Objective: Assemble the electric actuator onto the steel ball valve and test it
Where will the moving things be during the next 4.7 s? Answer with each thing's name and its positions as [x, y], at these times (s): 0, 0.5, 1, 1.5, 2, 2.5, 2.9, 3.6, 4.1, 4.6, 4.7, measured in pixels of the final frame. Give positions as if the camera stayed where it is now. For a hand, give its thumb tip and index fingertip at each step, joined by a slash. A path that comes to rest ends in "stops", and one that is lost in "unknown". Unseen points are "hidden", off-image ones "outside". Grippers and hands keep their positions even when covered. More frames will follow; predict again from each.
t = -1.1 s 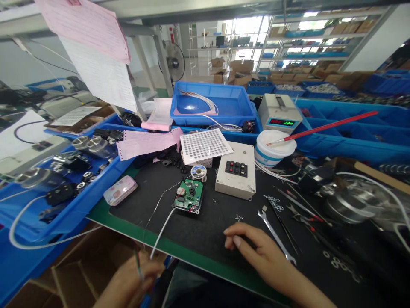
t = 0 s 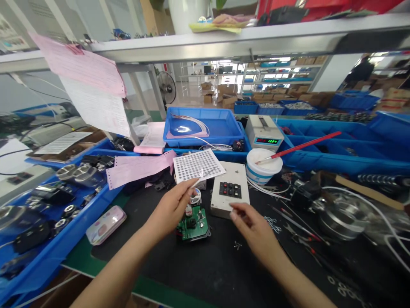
left hand: [191, 191]/[198, 181] [231, 181]/[235, 179] [232, 173]/[233, 181] [233, 184]/[237, 183] [233, 173]/[232, 177] [234, 172]/[235, 174] [229, 168]/[229, 171] [225, 177]/[224, 178] [231, 176]/[231, 179] stops
right hand: [230, 214]/[226, 206] [241, 177]/[239, 181] [240, 175]/[240, 180] [239, 181]/[241, 187] [240, 172]/[239, 177] [241, 168]/[240, 172] [238, 175]/[237, 180] [228, 191]/[227, 183] [234, 190]/[234, 181] stops

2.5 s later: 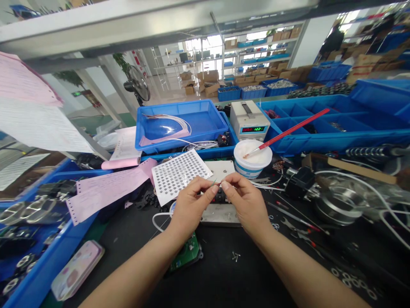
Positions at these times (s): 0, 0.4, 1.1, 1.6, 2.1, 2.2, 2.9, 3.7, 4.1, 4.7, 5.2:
left hand: [216, 187]/[219, 188] [210, 181]/[211, 184] [211, 186]/[211, 187] [217, 184]/[218, 187] [218, 184]/[219, 186] [219, 185]/[219, 186] [224, 184]/[224, 187] [219, 168]/[218, 170] [215, 171]/[214, 172] [187, 177]/[190, 173] [177, 278]/[160, 234]
right hand: [223, 182]/[223, 186] [222, 189]/[222, 194] [215, 204]/[213, 193] [222, 203]/[221, 190] [223, 202]/[221, 191] [223, 202]/[221, 191] [229, 201]/[226, 191] [249, 188]/[244, 180] [231, 175]/[226, 170] [224, 176]/[222, 172] [208, 175]/[207, 175]

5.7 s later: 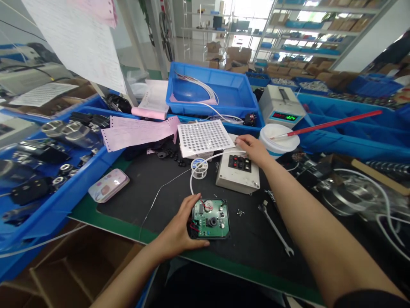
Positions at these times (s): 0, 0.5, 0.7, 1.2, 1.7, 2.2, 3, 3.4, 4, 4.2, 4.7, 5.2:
electric actuator with green circuit board and white cable: [210, 220] [214, 221] [216, 221] [217, 223] [215, 223] [216, 223] [216, 223] [216, 223] [216, 222] [216, 222] [220, 222] [222, 225]
red and black pliers: [310, 223] [310, 223] [310, 223] [310, 223] [310, 223] [310, 223] [310, 223] [310, 223] [310, 223] [310, 223] [310, 218] [334, 201]
left hand: [205, 243]/[199, 196] [210, 245]/[208, 195] [215, 243]/[206, 199] [217, 247]/[206, 199] [215, 249]/[206, 201] [216, 248]/[206, 201] [217, 247]/[206, 201] [216, 248]/[206, 201] [217, 242]/[208, 201] [217, 236]/[209, 200] [222, 236]/[215, 199] [220, 255]/[207, 202]
right hand: [237, 141]/[236, 141] [247, 226]/[242, 210] [249, 225]/[245, 210] [230, 215]/[226, 209] [222, 230]/[217, 223] [220, 230]/[220, 223] [221, 230]/[222, 224] [220, 232]/[222, 222] [225, 233]/[223, 222] [253, 237]/[253, 215] [324, 233]/[323, 231] [344, 206]/[334, 207]

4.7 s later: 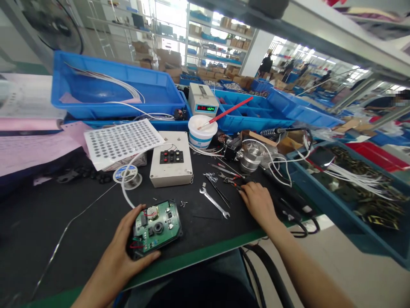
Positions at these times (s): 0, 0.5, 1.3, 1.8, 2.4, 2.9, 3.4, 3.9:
electric actuator with green circuit board and white cable: [156, 228] [152, 232] [149, 232] [149, 235] [150, 232] [148, 233] [149, 231] [147, 230]
red and black pliers: [236, 184] [236, 166] [185, 194] [173, 196] [207, 183] [208, 187] stops
left hand: [155, 241]/[142, 206] [149, 265]/[126, 213] [151, 255]/[135, 208] [151, 255]/[134, 209] [151, 257]/[134, 211] stops
right hand: [240, 191]/[241, 189] [238, 165]/[237, 168] [194, 206]/[184, 188] [185, 202]/[165, 189] [207, 190]/[203, 171] [202, 167]/[202, 159] [156, 136]/[161, 129] [158, 136]/[162, 133]

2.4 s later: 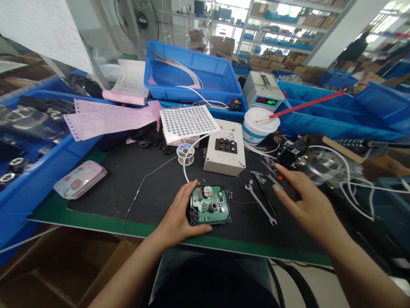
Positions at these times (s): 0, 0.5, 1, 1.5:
red and black pliers: [278, 180] [262, 185] stops
right hand: [273, 187]/[271, 167] [267, 162]/[264, 154] [218, 122]/[221, 116] [219, 122]/[220, 120]

